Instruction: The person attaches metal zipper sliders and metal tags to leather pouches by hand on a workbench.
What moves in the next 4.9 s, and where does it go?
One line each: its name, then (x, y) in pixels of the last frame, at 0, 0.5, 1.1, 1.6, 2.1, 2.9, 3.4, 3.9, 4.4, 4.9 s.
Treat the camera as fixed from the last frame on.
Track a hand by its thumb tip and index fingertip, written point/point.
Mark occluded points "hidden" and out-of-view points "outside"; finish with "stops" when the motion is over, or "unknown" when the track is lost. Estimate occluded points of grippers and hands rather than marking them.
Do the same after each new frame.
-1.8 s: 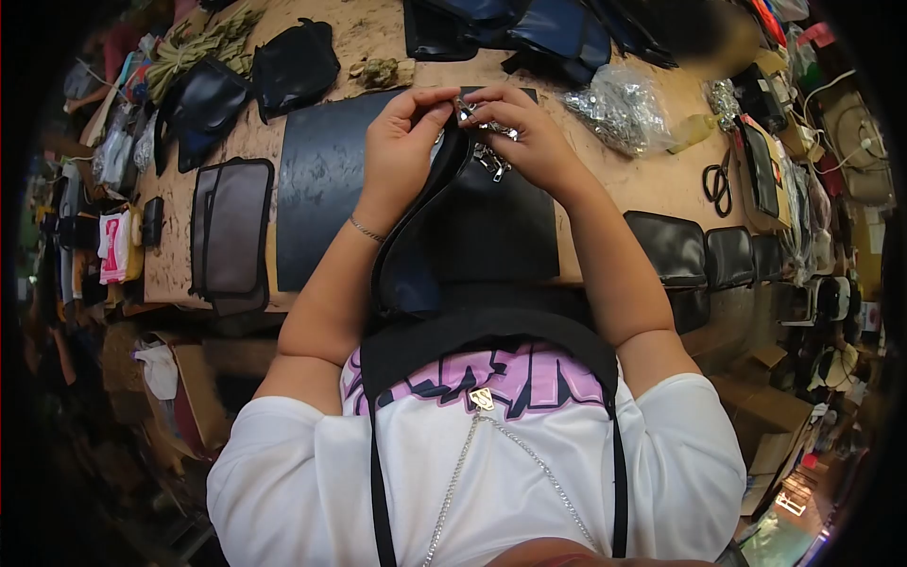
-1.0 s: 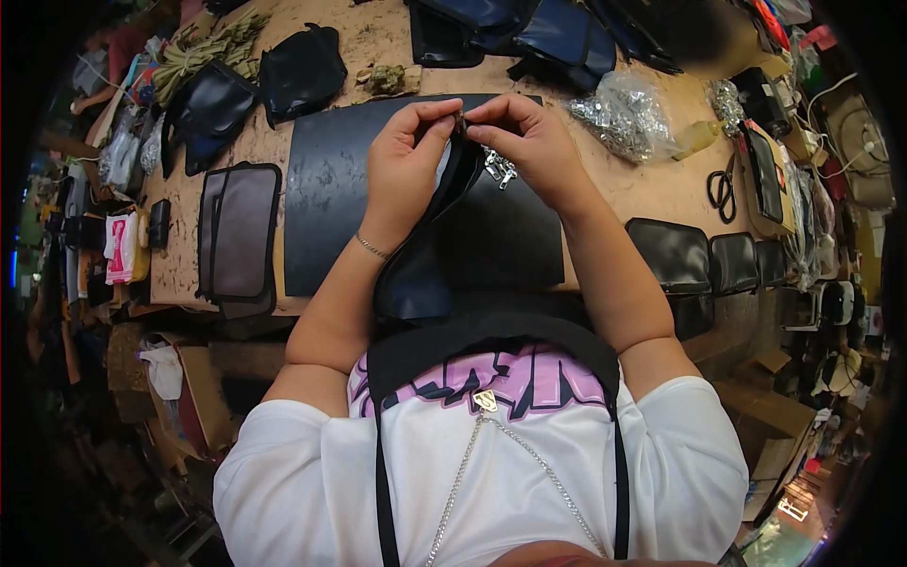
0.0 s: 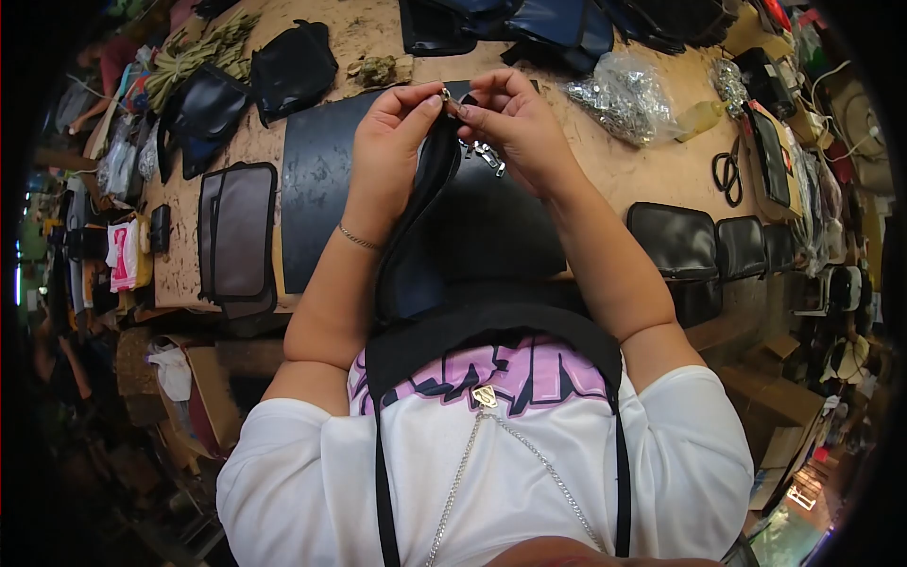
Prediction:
metal zipper slider: (449, 101) (447, 132) (463, 110) (460, 113) (458, 129) (464, 128) (466, 135) (464, 137) stops
left hand: (433, 100)/(441, 88) (429, 122)/(435, 114) (449, 120)/(451, 105) (448, 121)/(445, 96) (446, 127)/(452, 111) (452, 131)/(450, 120) (455, 136)/(435, 136) (452, 132)/(431, 142) (451, 132)/(429, 136) (447, 133)/(434, 135)
right hand: (464, 107)/(470, 94) (454, 132)/(461, 105) (462, 125)/(478, 102) (464, 125)/(466, 101) (468, 132)/(477, 112) (471, 134)/(469, 109) (475, 133)/(466, 116) (474, 132)/(469, 119) (476, 139)/(474, 122) (471, 137)/(479, 118)

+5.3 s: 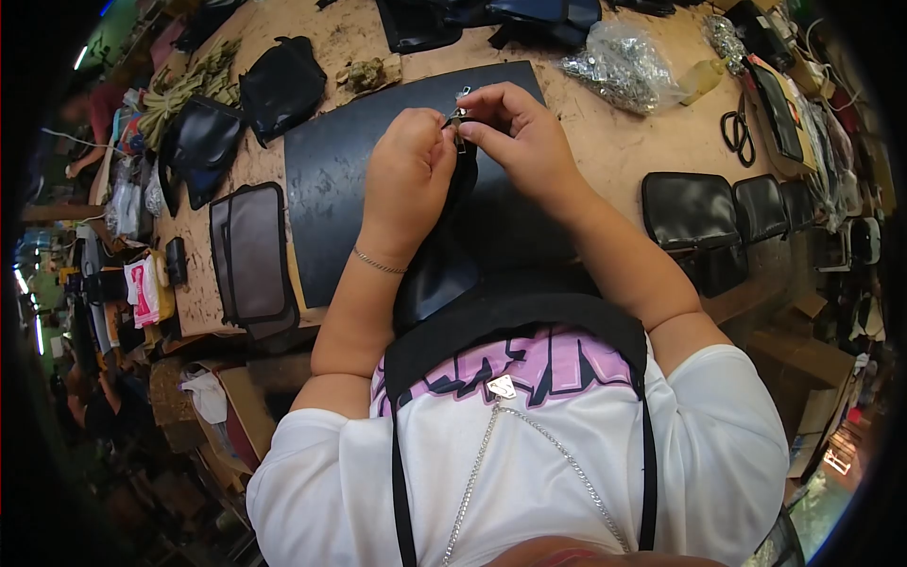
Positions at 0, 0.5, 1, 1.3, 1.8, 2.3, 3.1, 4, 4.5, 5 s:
navy leather pouch: (437, 252) (444, 253) (443, 250) (440, 251) (442, 247) (439, 256) (445, 264) (449, 190) (387, 185) (499, 69)
metal zipper slider: (458, 133) (462, 139) (461, 132) (455, 133) (458, 120) hidden hidden hidden (459, 254) hidden
left hand: (453, 129)/(434, 145) (449, 133)/(431, 145) (449, 124)/(418, 148) (442, 124)/(410, 147) (440, 120)/(427, 116) (425, 153)/(431, 144) (419, 162)/(424, 155) (414, 121)/(423, 135) (300, 122)/(327, 128) (297, 104)/(303, 73)
right hand: (466, 128)/(463, 107) (469, 130)/(475, 118) (469, 130)/(463, 111) (462, 131)/(458, 116) (452, 139)/(451, 107) (434, 168)/(428, 147) (424, 181)/(427, 160) (457, 167)/(441, 146) (489, 265)/(461, 222) (570, 37)/(529, 0)

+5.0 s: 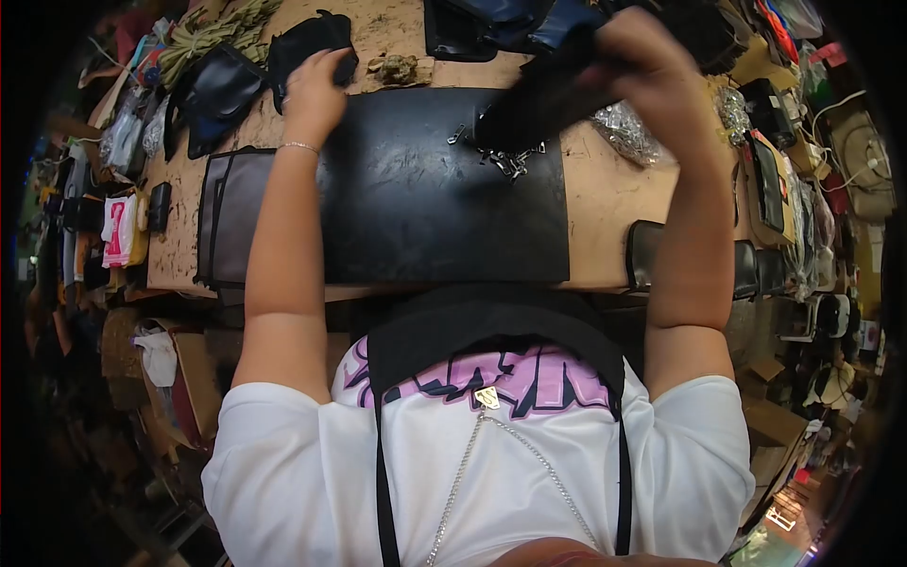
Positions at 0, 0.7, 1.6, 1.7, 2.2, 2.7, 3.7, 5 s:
navy leather pouch: (546, 96) (584, 56) stops
black leather pouch: (309, 50) (496, 115) (432, 195) (428, 211) (414, 208) (430, 228) (431, 238) (422, 235)
metal zipper slider: hidden hidden hidden hidden (511, 178) (520, 170) (498, 173) (486, 175)
left hand: (329, 78)/(344, 50) (476, 126)/(489, 88) (395, 81)/(412, 58) (415, 100)/(437, 96) (401, 100)/(412, 108) (446, 115)/(453, 128) (483, 142)/(487, 119) (447, 121)/(444, 105)
right hand: (611, 86)/(589, 45) (468, 127)/(478, 59) (508, 280)/(476, 248) (500, 294)/(465, 266) (511, 179)/(519, 168) (527, 162)/(514, 154) (514, 176)/(504, 160) (498, 187)/(494, 179)

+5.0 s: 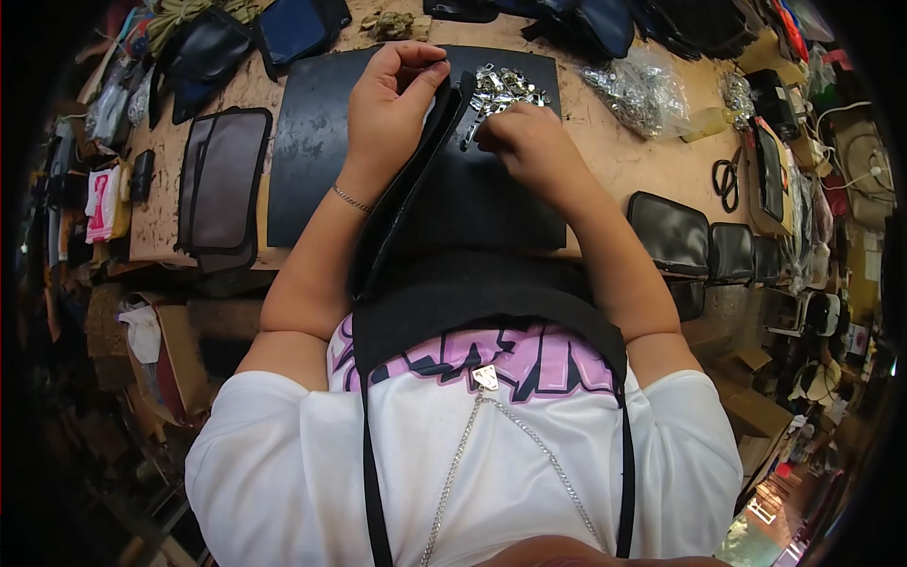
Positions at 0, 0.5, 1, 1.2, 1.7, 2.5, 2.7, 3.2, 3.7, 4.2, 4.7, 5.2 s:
black leather pouch: (411, 191) (413, 183) (420, 189) (421, 189) (420, 196) (417, 192) (415, 192) (407, 190) (405, 198) (411, 210) stops
metal zipper slider: (482, 132) (485, 104) (478, 81) (479, 78) (478, 86) (476, 89) (471, 89) (465, 90) (461, 106) (473, 122) (473, 97) (465, 105)
left hand: (443, 70)/(440, 54) (445, 73)/(444, 46) (468, 93)/(465, 63) (472, 92)/(465, 65) (470, 97)/(459, 76) (461, 84)/(466, 61) (457, 85)/(467, 65) (446, 80)/(453, 65) (452, 95)/(459, 84) (457, 112)/(469, 98) (464, 96)/(471, 79) (451, 94)/(421, 98)
right hand: (494, 145)/(490, 136) (494, 109)/(494, 98) (489, 86)/(486, 79) (494, 89)/(487, 78) (491, 91)/(485, 76) (492, 94)/(481, 72) (497, 105)/(477, 84) (501, 101)/(486, 92) (475, 104)/(474, 101) (490, 121)/(494, 111) (479, 97)/(488, 87) (477, 105)/(475, 89)

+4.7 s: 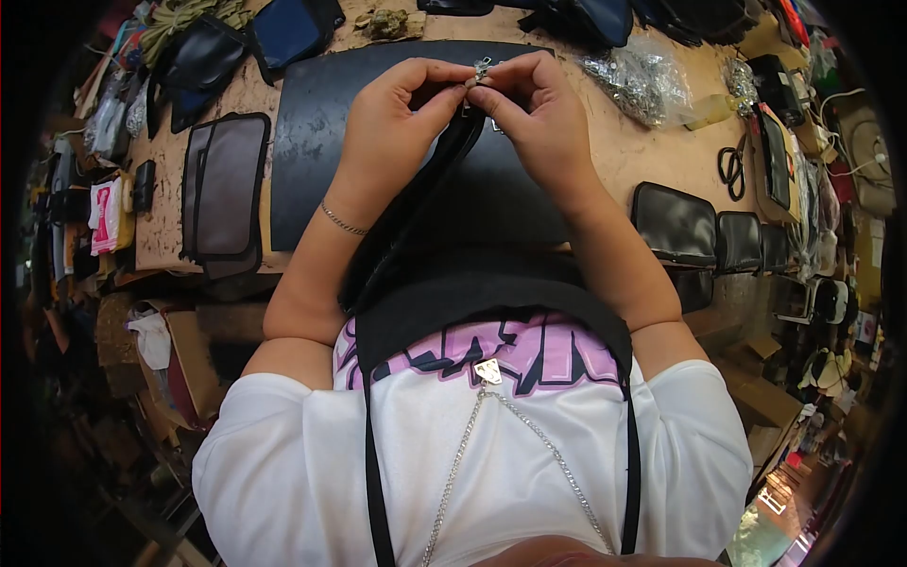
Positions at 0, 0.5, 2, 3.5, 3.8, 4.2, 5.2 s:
black leather pouch: (414, 203) (410, 206) (404, 201) (455, 128) (675, 2) outside outside
navy leather pouch: (291, 31) (291, 31) (291, 31) (291, 31) (293, 25) (302, 20) (479, 143)
metal zipper slider: (469, 94) (461, 103) hidden (447, 239) hidden hidden hidden
left hand: (460, 93)/(466, 76) (447, 92)/(416, 97) (456, 67)/(459, 62) (461, 20)/(495, 26) (273, 63)/(274, 44) outside (413, 46)/(422, 44)
right hand: (475, 94)/(485, 82) (474, 102)/(470, 85) (442, 129)/(461, 93) (506, 88)/(484, 25) outside (570, 40)/(552, 21) (491, 112)/(468, 64)

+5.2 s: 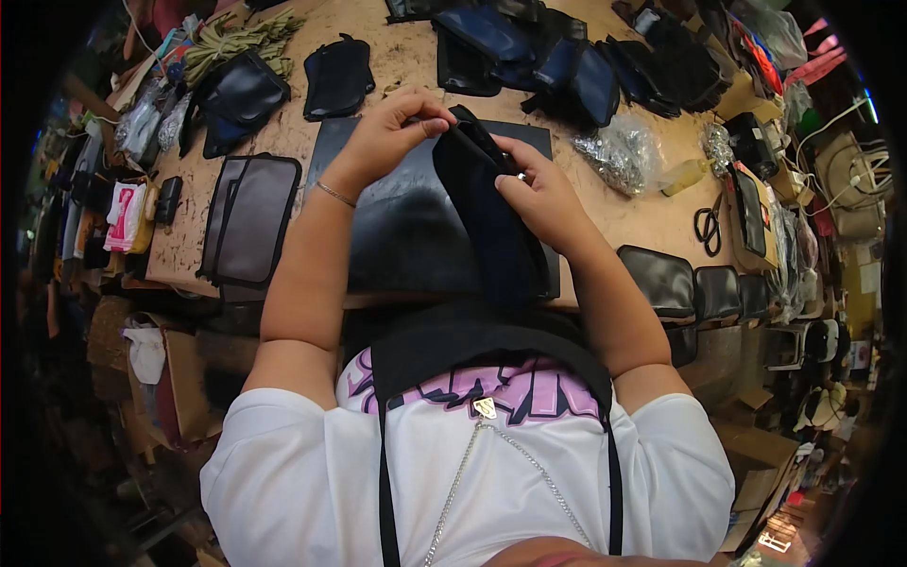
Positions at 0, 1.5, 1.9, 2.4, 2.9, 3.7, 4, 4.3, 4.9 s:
navy leather pouch: (489, 206) (447, 232) (463, 237) (469, 242) (470, 243) (466, 247) (466, 247) (458, 235) (450, 234)
metal zipper slider: hidden (510, 167) (505, 147) (513, 144) (513, 153) (512, 168) (508, 172) (479, 138) (466, 141)
left hand: (442, 123)/(448, 121) (452, 130)/(460, 125) (479, 141)/(485, 132) (503, 151)/(503, 142) (504, 158)/(501, 152) (503, 160)/(499, 154) (502, 156)/(503, 149) (463, 128)/(476, 121) (452, 128)/(463, 117)
right hand: (499, 182)/(483, 142) (513, 169)/(516, 163) (513, 146)/(510, 140) (519, 151)/(517, 137) (523, 159)/(517, 146) (523, 165)/(515, 153) (517, 169)/(512, 146) (504, 171)/(488, 146) (479, 141)/(473, 140)

